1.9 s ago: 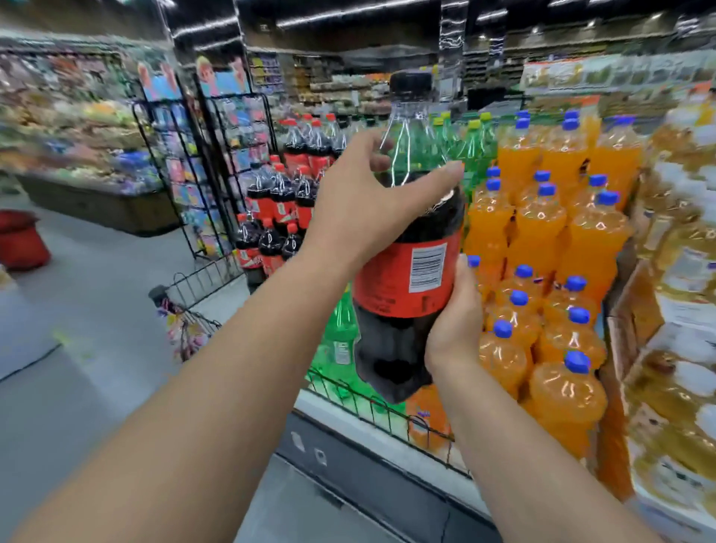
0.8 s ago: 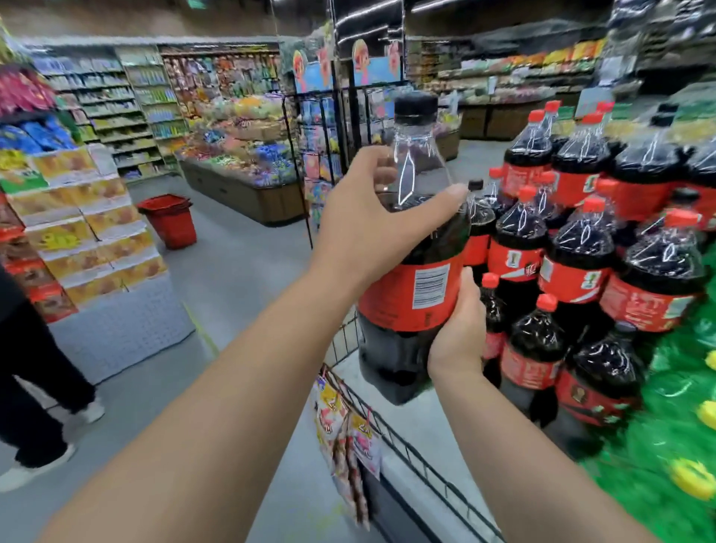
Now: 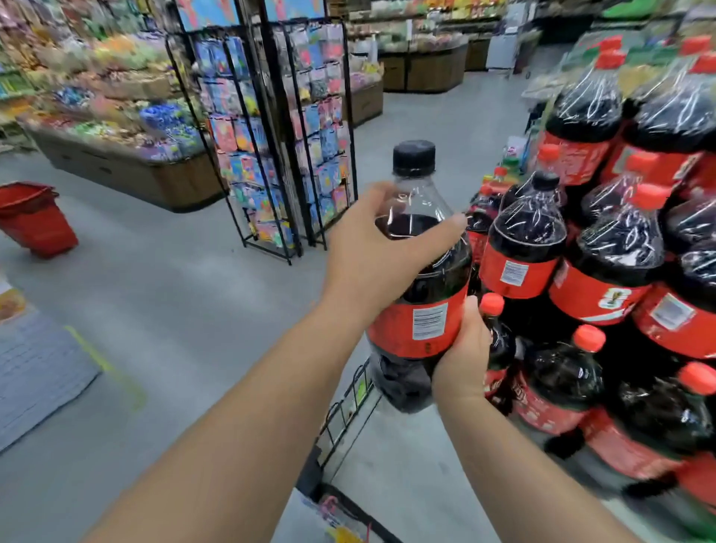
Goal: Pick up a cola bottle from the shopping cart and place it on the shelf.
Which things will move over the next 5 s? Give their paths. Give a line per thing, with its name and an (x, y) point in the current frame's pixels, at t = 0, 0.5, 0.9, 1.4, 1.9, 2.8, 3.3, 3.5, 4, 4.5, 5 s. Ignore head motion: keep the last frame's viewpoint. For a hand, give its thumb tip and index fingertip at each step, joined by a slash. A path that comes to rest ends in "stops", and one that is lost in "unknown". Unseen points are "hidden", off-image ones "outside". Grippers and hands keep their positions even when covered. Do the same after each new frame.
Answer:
cola bottle with black cap: (417, 291) (412, 309) (421, 328) (424, 337) (429, 339) (411, 326) stops
left hand: (464, 219)/(423, 204) (426, 260)/(422, 241) (439, 295)/(436, 274) (437, 311)/(435, 289) (443, 319)/(442, 293) (482, 305)/(454, 329) unknown
right hand: (459, 294)/(431, 304) (451, 323)/(425, 321) (445, 341)/(427, 333) (434, 355)/(431, 351) (441, 353)/(435, 345) (545, 382)/(522, 403) unknown

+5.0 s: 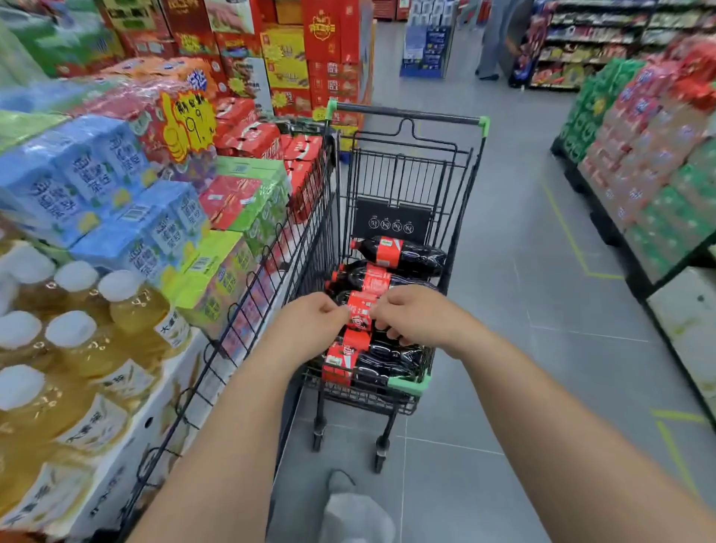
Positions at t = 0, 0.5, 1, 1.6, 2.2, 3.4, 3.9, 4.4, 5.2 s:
cola bottle with red cap: (367, 310) (367, 310) (367, 310) (366, 320) (373, 297) (257, 42) hidden hidden hidden
left hand: (345, 302)/(336, 321) (346, 277)/(340, 287) (341, 281)/(332, 309) (332, 291)/(338, 306) (347, 259)/(342, 264) outside unknown
right hand: (371, 306)/(383, 321) (367, 272)/(375, 284) (356, 290)/(369, 282) (367, 285)/(369, 294) (369, 265)/(368, 286) (229, 26)/(207, 33) unknown

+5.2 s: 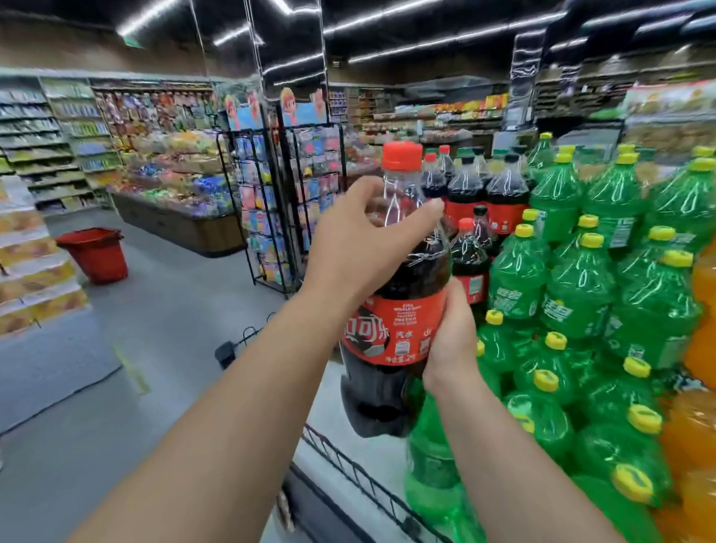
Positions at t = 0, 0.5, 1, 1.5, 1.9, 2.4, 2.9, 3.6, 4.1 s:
cola bottle with red cap: (396, 305) (357, 291) (369, 333) (398, 364) (416, 375) (407, 368) (399, 374) (399, 374) hidden
left hand: (443, 201)/(407, 198) (391, 249)/(386, 242) (395, 309)/(392, 299) (415, 335)/(409, 331) (433, 349)/(423, 350) (425, 349)/(424, 327) (399, 292)/(402, 290) outside unknown
right hand: (440, 269)/(406, 270) (411, 290)/(398, 281) (411, 342)/(405, 337) (432, 393)/(421, 384) (439, 403)/(436, 403) (434, 380)/(436, 385) (426, 315)/(428, 308) outside unknown

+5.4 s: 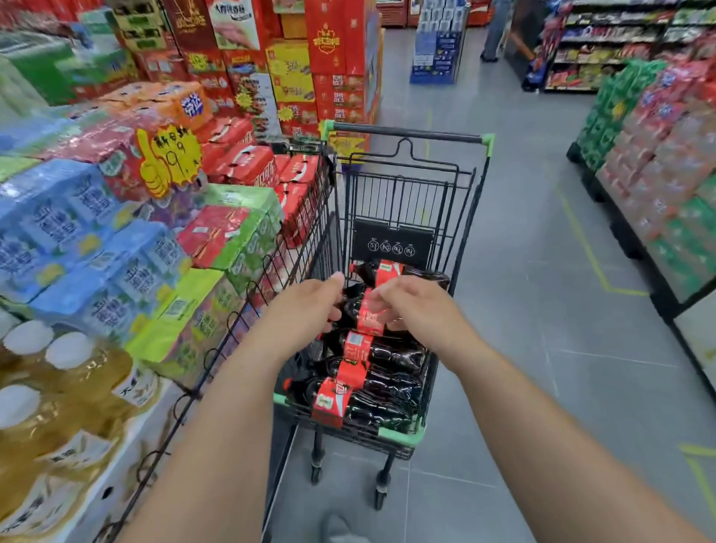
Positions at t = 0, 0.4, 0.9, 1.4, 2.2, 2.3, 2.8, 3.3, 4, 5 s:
cola bottle with red cap: (371, 312) (371, 312) (371, 312) (377, 319) (367, 256) (359, 239) (316, 134) (220, 76) hidden hidden
left hand: (338, 268)/(342, 300) (340, 282)/(329, 300) (361, 310)/(347, 314) (351, 289)/(350, 321) (364, 222)/(345, 232) (361, 203)/(338, 210) (326, 85)/(288, 67) outside unknown
right hand: (380, 287)/(366, 298) (369, 278)/(370, 293) (374, 308)/(381, 308) (381, 298)/(388, 312) (376, 252)/(371, 261) (368, 235)/(361, 241) (322, 135)/(310, 136) (227, 76)/(198, 82) unknown

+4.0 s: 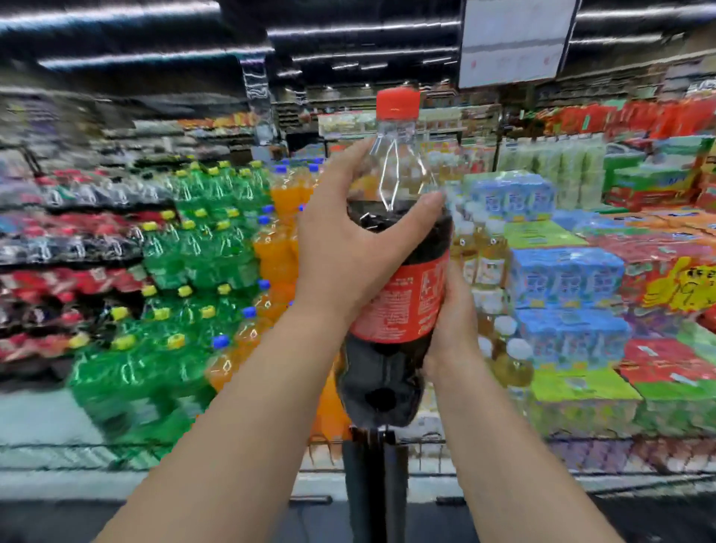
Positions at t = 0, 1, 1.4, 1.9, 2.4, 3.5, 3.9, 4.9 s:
cola bottle with red cap: (393, 274) outside outside outside outside (35, 353) (28, 360) hidden
left hand: (438, 198)/(390, 139) outside outside outside outside (27, 337)/(31, 322) (28, 315)/(36, 304) (105, 425)/(87, 433)
right hand: (430, 254)/(396, 262) outside outside outside outside (72, 369)/(60, 365) (54, 343)/(50, 353) (90, 481)/(92, 482)

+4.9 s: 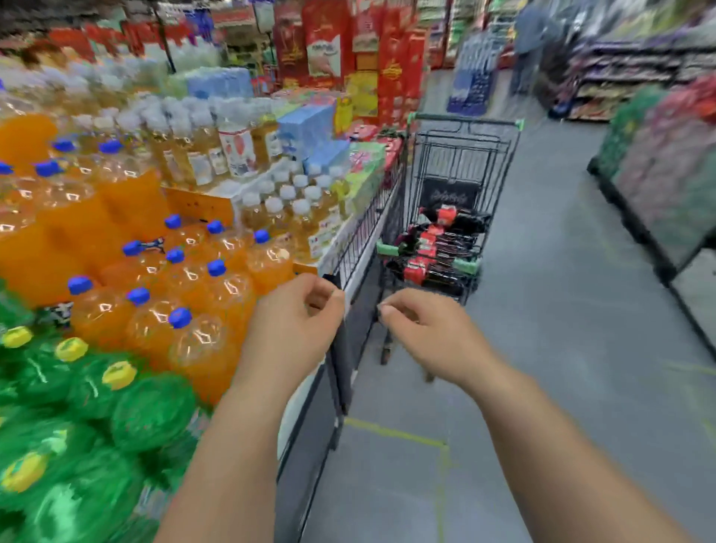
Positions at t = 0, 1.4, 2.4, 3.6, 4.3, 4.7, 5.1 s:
cola bottle with red cap: (454, 218) (454, 218) (454, 218) (451, 214) (456, 126) (481, 70) (515, 52)
left hand: (337, 293)/(338, 305) (499, 173)/(493, 180) (459, 189)/(455, 206) (442, 193)/(433, 206) (463, 106)/(449, 108) (492, 48)/(470, 40) (524, 24)/(523, 7)
right hand: (381, 304)/(375, 316) (516, 163)/(513, 172) (466, 183)/(467, 194) (455, 205)/(457, 217) (448, 129)/(447, 133) (467, 71)/(464, 75) (491, 53)/(497, 59)

